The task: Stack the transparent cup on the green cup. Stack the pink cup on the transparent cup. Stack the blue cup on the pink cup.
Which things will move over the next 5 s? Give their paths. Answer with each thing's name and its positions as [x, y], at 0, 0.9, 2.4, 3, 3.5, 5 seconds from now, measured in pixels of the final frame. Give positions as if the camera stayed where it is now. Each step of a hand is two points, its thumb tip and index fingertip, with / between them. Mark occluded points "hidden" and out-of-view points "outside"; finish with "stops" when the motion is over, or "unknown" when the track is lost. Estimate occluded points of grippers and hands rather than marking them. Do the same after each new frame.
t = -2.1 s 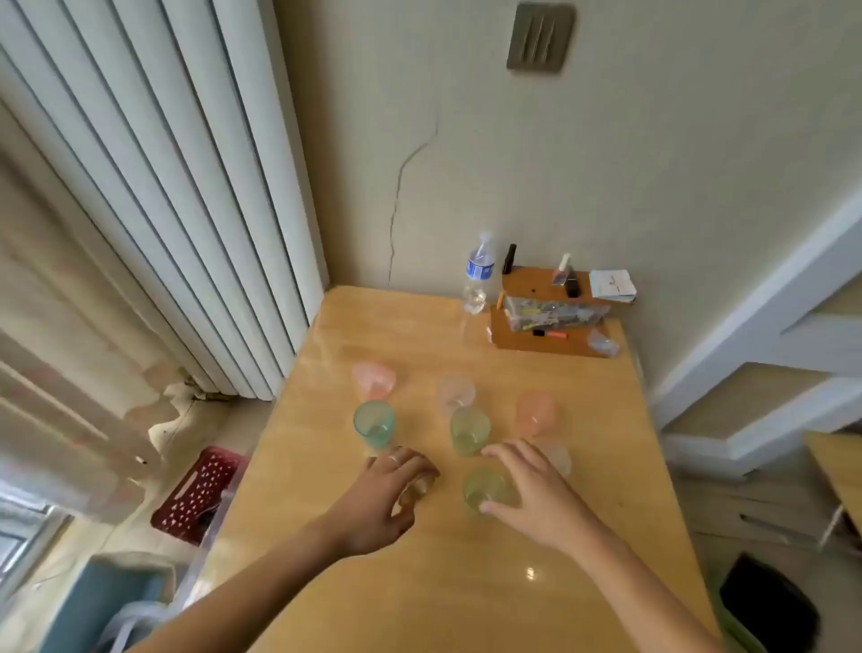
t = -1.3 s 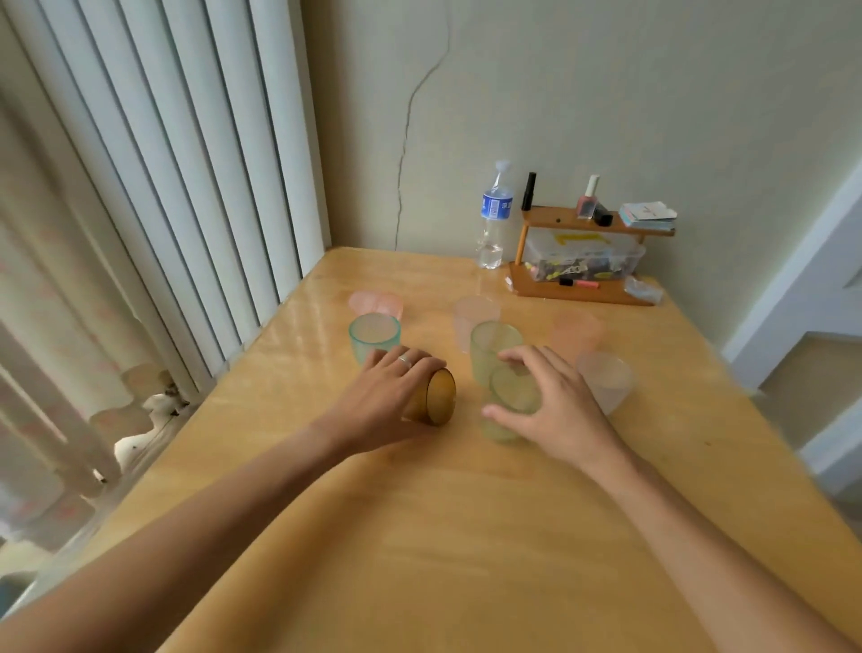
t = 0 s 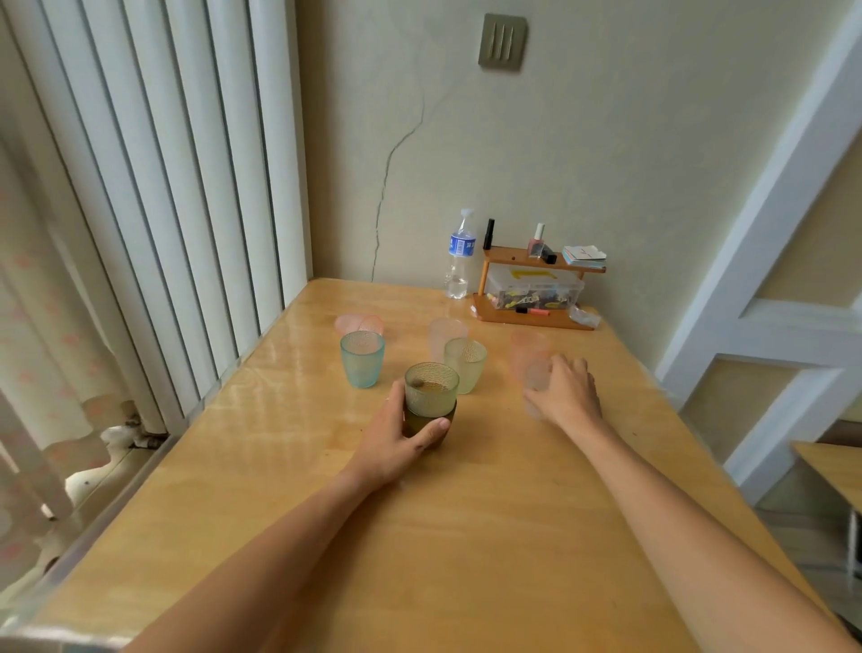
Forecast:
transparent cup: [540, 386] [428, 380] stops
green cup: [463, 365] hidden [432, 354] [434, 354] [434, 354] [433, 361]
pink cup: [527, 353] [527, 353] [516, 332] [516, 345] [443, 294] [441, 328]
left hand: [447, 418]/[426, 392] [451, 398]/[427, 354] [454, 363]/[424, 318] [454, 367]/[425, 318] [458, 366]/[433, 326] [381, 377]/[360, 347]
right hand: [527, 389]/[554, 367] [420, 334]/[424, 335] [506, 309]/[502, 311] [520, 332]/[516, 335] [453, 290]/[449, 293] [413, 354]/[458, 303]

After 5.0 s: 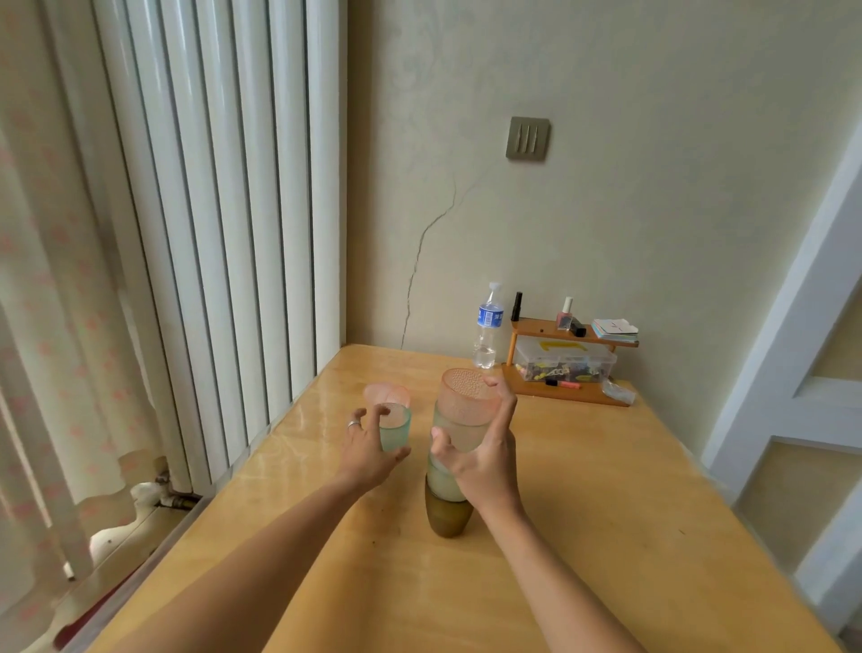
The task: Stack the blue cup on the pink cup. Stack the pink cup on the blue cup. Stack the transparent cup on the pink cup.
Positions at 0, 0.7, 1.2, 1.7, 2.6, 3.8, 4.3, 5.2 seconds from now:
brown cup: [448, 513] [449, 514] [452, 516] [446, 506] [448, 509] [419, 490] [389, 471] [387, 471]
green cup: [451, 485] [451, 485] [455, 487] [448, 477] [448, 480] [424, 460] [392, 443] [391, 445]
transparent cup: [455, 462] [455, 463] [456, 466] [451, 454] [451, 457] [428, 438] [395, 422] [394, 424]
green cup: [459, 436] [459, 441] [457, 436] [455, 431] [456, 434] [431, 414] [398, 402] [395, 402]
pink cup: [467, 403] [467, 416] [463, 410] [459, 404] [462, 407] [434, 389] [400, 379] [396, 379]
blue cup: [392, 427] [474, 362] [475, 378] [462, 370] [466, 374] [436, 362] [401, 352] [396, 354]
pink cup: [387, 396] [387, 396] [387, 396] [387, 396] [423, 309] [441, 328] [403, 320] [396, 322]
left hand: [406, 451]/[386, 418] [486, 382]/[464, 334] [491, 391]/[462, 365] [384, 404]/[407, 364] [441, 313]/[415, 285] [454, 364]/[433, 325] [418, 350]/[389, 318] [414, 357]/[381, 322]
right hand: [438, 433]/[485, 383] [434, 429]/[478, 374] [447, 403]/[493, 352] [436, 391]/[472, 356] [438, 396]/[473, 366] [397, 482]/[429, 443] [366, 468]/[397, 430] [460, 409]/[498, 388]

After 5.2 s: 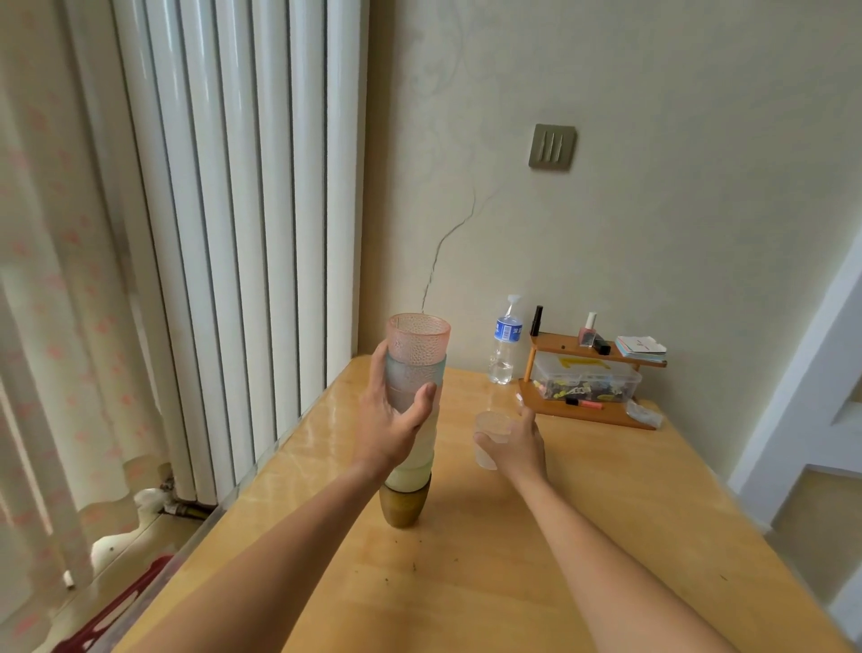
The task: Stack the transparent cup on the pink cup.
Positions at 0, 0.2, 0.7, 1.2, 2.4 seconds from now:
brown cup: [403, 505] [402, 507] [398, 509] [396, 514] [490, 511]
green cup: [407, 475] [407, 476] [403, 477] [400, 480] [493, 478]
transparent cup: [411, 452] [411, 455] [407, 454] [403, 456] [496, 456]
green cup: [412, 428] [414, 431] [409, 430] [406, 432] [498, 431]
pink cup: [414, 403] [415, 405] [411, 404] [408, 406] [502, 405]
blue cup: [415, 377] [416, 379] [413, 378] [410, 378] [505, 380]
pink cup: [418, 343] [417, 343] [410, 346] [408, 350] [514, 352]
transparent cup: [492, 439] [486, 390] [418, 295] [415, 318] [515, 322]
left hand: [434, 380]/[398, 339] [434, 381]/[405, 345] [432, 383]/[409, 360] [427, 491]/[412, 415] [507, 512]/[492, 436]
right hand: [478, 432]/[518, 410] [471, 387]/[503, 366] [399, 293]/[428, 262] [385, 345]/[426, 287] [479, 406]/[521, 353]

